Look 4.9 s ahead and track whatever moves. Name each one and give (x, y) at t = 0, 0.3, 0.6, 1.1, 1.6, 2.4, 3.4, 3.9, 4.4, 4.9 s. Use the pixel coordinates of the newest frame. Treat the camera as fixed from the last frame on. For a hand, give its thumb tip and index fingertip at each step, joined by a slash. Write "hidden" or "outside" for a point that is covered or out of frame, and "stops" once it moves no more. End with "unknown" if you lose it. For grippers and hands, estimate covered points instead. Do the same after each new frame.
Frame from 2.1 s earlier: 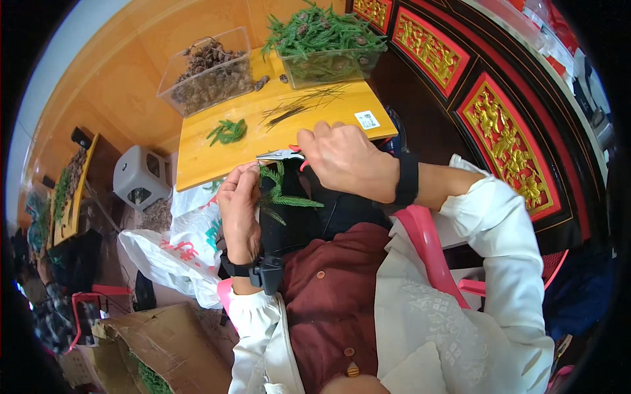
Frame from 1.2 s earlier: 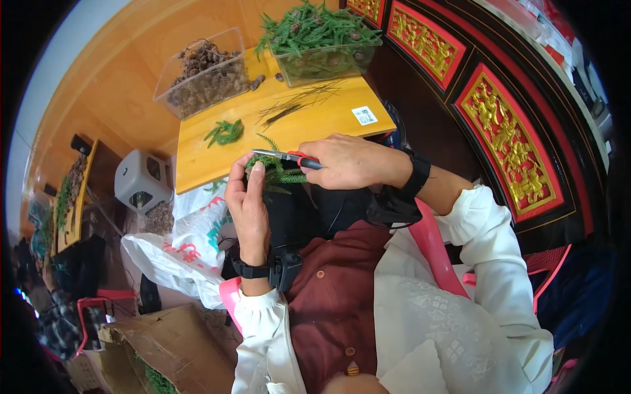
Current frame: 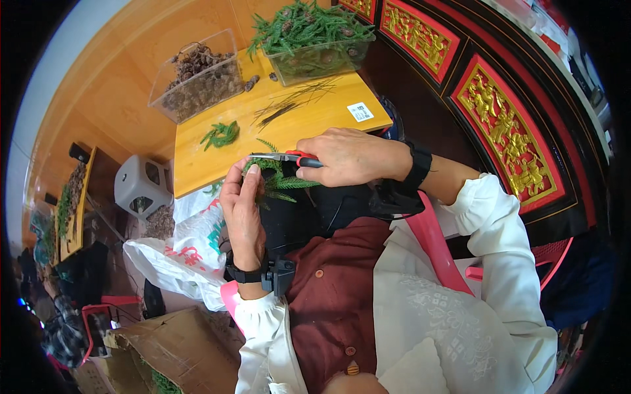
red and black needle-nose pliers: (288, 157) (288, 154) (290, 153) (285, 159) (313, 143) (339, 100) (352, 105) stops
small green wreath with pine cone: (268, 176) (270, 172) (260, 188) (263, 176) (281, 168) (203, 154) (194, 158) (203, 127) (276, 16) hidden
left hand: (253, 168)/(255, 158) (247, 166)/(249, 154) (260, 174)/(256, 155) (258, 174)/(246, 160) (270, 161)/(267, 156) (193, 149)/(191, 149) (207, 170)/(202, 161) (217, 148)/(220, 139) (229, 157)/(221, 139) (227, 165)/(224, 151)
right hand: (304, 174)/(315, 162) (309, 170)/(315, 160) (312, 171)/(313, 158) (314, 167)/(308, 149) (335, 149)/(342, 134) (345, 104)/(349, 92) (236, 137)/(226, 131) (204, 130)/(210, 136) (283, 5)/(281, 16) (305, 102)/(302, 97)

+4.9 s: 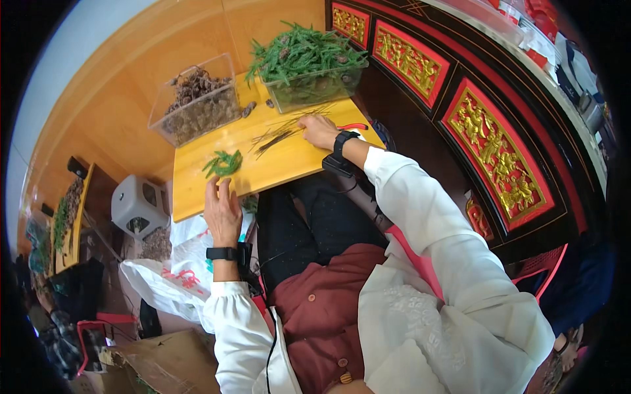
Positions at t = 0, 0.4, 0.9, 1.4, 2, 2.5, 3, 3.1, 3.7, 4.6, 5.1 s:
small brown pine cone: (246, 112) (246, 112) (246, 112) (246, 112) (253, 101) (261, 90) (246, 224) (235, 239) (245, 230) (252, 229) (251, 228)
thin brown wire: hidden hidden hidden (295, 152) hidden hidden hidden (262, 227) (268, 225) (277, 223) (277, 220)
left hand: (230, 193)/(227, 180) (224, 198)/(220, 186) (237, 193)/(229, 180) (289, 145)/(293, 150) (268, 88)/(265, 87) (286, 93)/(286, 86) (261, 219)/(237, 198) (243, 242)/(217, 223) (263, 234)/(240, 218) (271, 231)/(246, 217) (272, 233)/(250, 221)
right hand: (304, 131)/(301, 126) (289, 136)/(293, 135) (290, 132)/(291, 132) (305, 151)/(307, 149) (322, 131)/(321, 134) (333, 137)/(334, 139) (294, 202)/(294, 199) (278, 223)/(277, 218) (281, 221)/(280, 218) (287, 224)/(286, 216) (288, 219)/(287, 213)

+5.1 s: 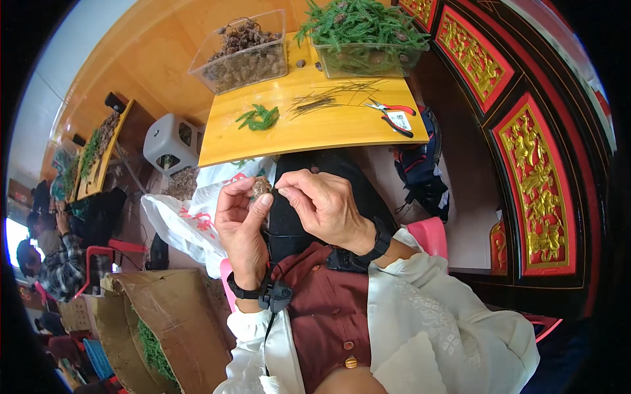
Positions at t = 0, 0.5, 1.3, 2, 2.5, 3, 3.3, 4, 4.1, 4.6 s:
small brown pine cone: (260, 188) (271, 186) (286, 185) (298, 185) (303, 195) (294, 193) (293, 190) (299, 181) hidden hidden
thin brown wire: (273, 189) (280, 185) (289, 184) (296, 182) (284, 191) (279, 189) (287, 180) (289, 171) (279, 170) hidden
left hand: (269, 199)/(250, 183) (274, 195)/(259, 177) (260, 187)/(266, 177) (269, 189)/(276, 181) (271, 189)/(286, 185) (268, 190)/(274, 188) (274, 190)/(272, 181) (291, 182)/(285, 166) (285, 182)/(277, 164) (265, 236)/(282, 227)
right hand: (285, 190)/(285, 184) (289, 186)/(290, 181) (298, 180)/(300, 177) (307, 180)/(305, 176) (308, 181)/(308, 177) (304, 177)/(301, 176) (300, 177)/(292, 174) (294, 171)/(291, 173) (290, 173)/(287, 176) (272, 224)/(270, 226)

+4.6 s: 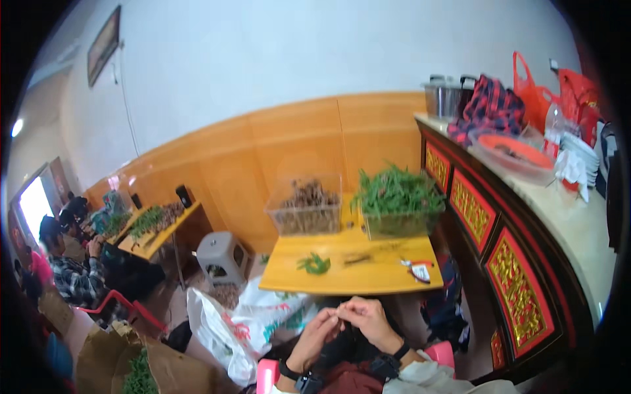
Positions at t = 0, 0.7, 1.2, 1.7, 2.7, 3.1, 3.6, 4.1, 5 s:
left hand: (334, 318)/(342, 316) (335, 342)/(343, 344) (333, 316)/(337, 319) (332, 319)/(336, 322) (337, 315)/(342, 317) (338, 313)/(343, 316) (335, 311)/(341, 312) (340, 311)/(342, 311) (338, 312)/(341, 306)
right hand: (340, 311)/(338, 314) (342, 335)/(340, 334) (344, 310)/(343, 313) (342, 318)/(334, 311) (348, 317)/(344, 312) (349, 315)/(347, 310) (347, 312)/(346, 307) (350, 310)/(350, 306) (349, 320)/(344, 308)

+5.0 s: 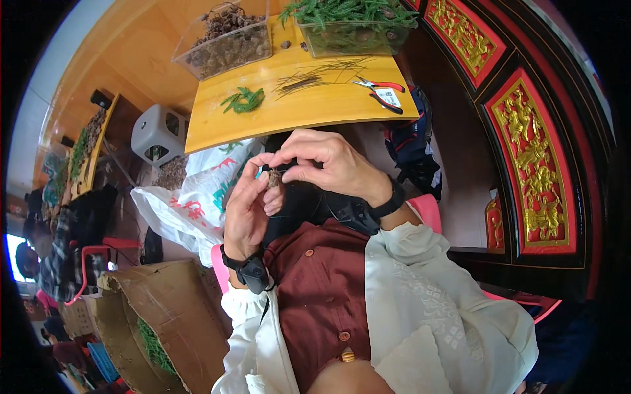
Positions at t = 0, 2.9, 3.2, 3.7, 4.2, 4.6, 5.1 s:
small brown pine cone: (274, 178) (337, 154) (330, 158) (326, 159) (322, 155) stops
thin brown wire: (270, 167) (346, 142) (338, 147) (334, 147) (331, 142) stops
right hand: (289, 187)/(274, 165) (344, 147)/(342, 153) (338, 152)/(336, 158) (334, 152)/(331, 158) (333, 147)/(329, 153) (334, 141)/(332, 141) (339, 136)/(334, 138)

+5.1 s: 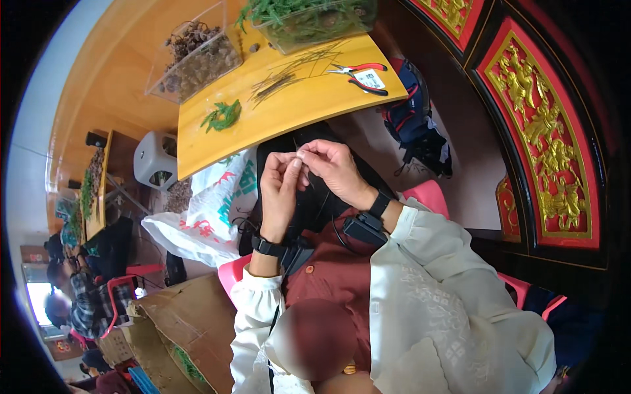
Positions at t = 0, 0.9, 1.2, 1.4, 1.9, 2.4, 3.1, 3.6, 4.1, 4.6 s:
small green pine sprig wreath: (223, 116) (207, 114) (209, 137) (216, 154) (226, 156) (247, 159) (275, 207) (256, 183) (255, 174) (256, 175)
small brown pine cone: (290, 175) (285, 181) (238, 173) (234, 180) (219, 215) (234, 208) (266, 235) (245, 193) (247, 216) (262, 214)
thin brown wire: (292, 158) (287, 161) (238, 145) (234, 149) (215, 188) (236, 181) (240, 169) (244, 159) (237, 198) hidden
left hand: (295, 159)/(298, 157) (174, 131)/(180, 129) (163, 173)/(174, 161) (169, 184)/(181, 170) (204, 201)/(194, 192) (234, 223)/(210, 198) (234, 216)/(231, 197) (214, 199)/(207, 190) (227, 191)/(226, 181) (227, 188)/(229, 180)
right hand: (301, 154)/(298, 157) (288, 164)/(287, 171) (244, 155)/(240, 158) (239, 159)/(230, 162) (221, 192)/(219, 198) (240, 185)/(241, 188) (260, 223)/(264, 216) (249, 174)/(247, 175) (245, 198)/(248, 194) (257, 190)/(263, 184)

